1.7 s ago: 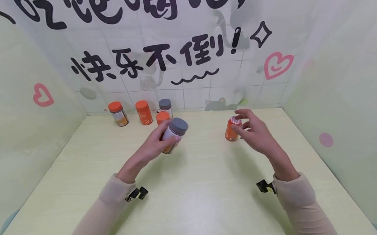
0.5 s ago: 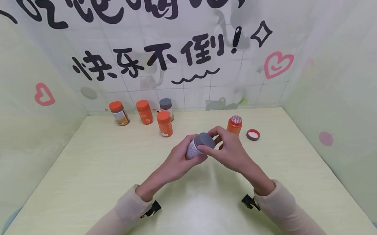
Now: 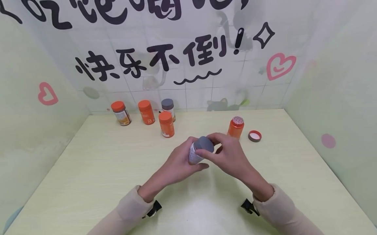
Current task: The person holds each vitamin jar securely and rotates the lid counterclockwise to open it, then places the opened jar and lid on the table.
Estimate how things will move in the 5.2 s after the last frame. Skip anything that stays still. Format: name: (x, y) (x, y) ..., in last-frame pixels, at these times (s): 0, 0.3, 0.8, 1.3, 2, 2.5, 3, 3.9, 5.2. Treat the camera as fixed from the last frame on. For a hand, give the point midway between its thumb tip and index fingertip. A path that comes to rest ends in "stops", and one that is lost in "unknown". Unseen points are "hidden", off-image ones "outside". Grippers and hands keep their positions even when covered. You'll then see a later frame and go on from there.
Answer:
left hand: (200, 154) (196, 155) (196, 155) (195, 156) (195, 157) (198, 156) (200, 162) (197, 156) (198, 155)
right hand: (194, 147) (193, 149) (193, 150) (193, 151) (193, 151) (194, 151) (196, 155) (197, 151) (195, 146)

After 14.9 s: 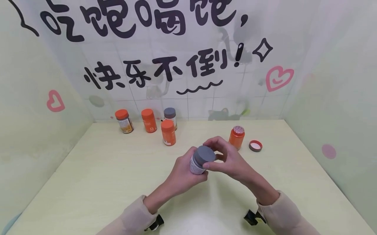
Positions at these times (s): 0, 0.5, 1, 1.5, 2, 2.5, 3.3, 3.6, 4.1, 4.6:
gray vitamin jar with white label: (199, 164) (198, 164) (199, 165) (199, 165) (199, 165) (198, 165) (198, 163) (198, 163) (194, 155) (194, 144)
gray jar lid: (205, 155) (205, 155) (205, 155) (205, 155) (205, 155) (205, 155) (204, 153) (207, 150) (217, 140) (223, 136)
left hand: (201, 164) (201, 164) (201, 165) (201, 164) (201, 164) (201, 164) (201, 163) (201, 162) (198, 153) (195, 140)
right hand: (198, 154) (198, 154) (198, 155) (198, 155) (198, 154) (198, 155) (198, 153) (200, 150) (210, 140) (215, 134)

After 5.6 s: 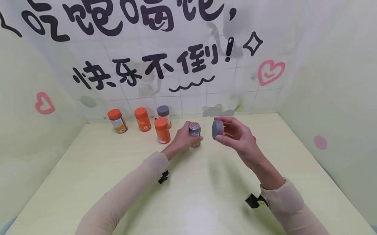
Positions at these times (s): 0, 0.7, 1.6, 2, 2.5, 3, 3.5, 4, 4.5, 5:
gray jar lid: (217, 129) (215, 129) (207, 134) (204, 137) stops
orange vitamin jar with orange lid: (163, 131) (163, 131) (163, 131) (163, 131) (161, 130) (161, 131) (162, 130) (165, 135) (175, 148) (190, 153)
left hand: (194, 131) (188, 129) (145, 128) (154, 128) (158, 126) (161, 127) (162, 125) (168, 132) (181, 146) (190, 156)
right hand: (211, 129) (211, 128) (204, 131) (202, 135) (202, 140) (201, 138) (205, 141) (201, 143) (196, 144) (193, 145)

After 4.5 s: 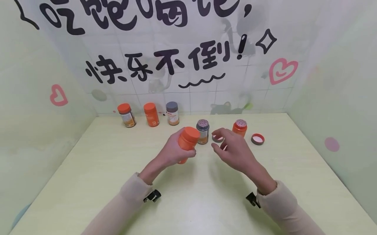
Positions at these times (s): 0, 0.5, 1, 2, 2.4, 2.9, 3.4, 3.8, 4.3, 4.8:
orange vitamin jar with orange lid: (187, 144) (201, 150) (206, 154) (205, 156) (205, 156) (207, 157) (204, 154) stops
left hand: (191, 143) (200, 152) (203, 156) (202, 158) (202, 158) (205, 159) (202, 156) stops
right hand: (207, 141) (204, 141) (204, 150) (202, 155) (201, 155) (201, 156) (201, 151) stops

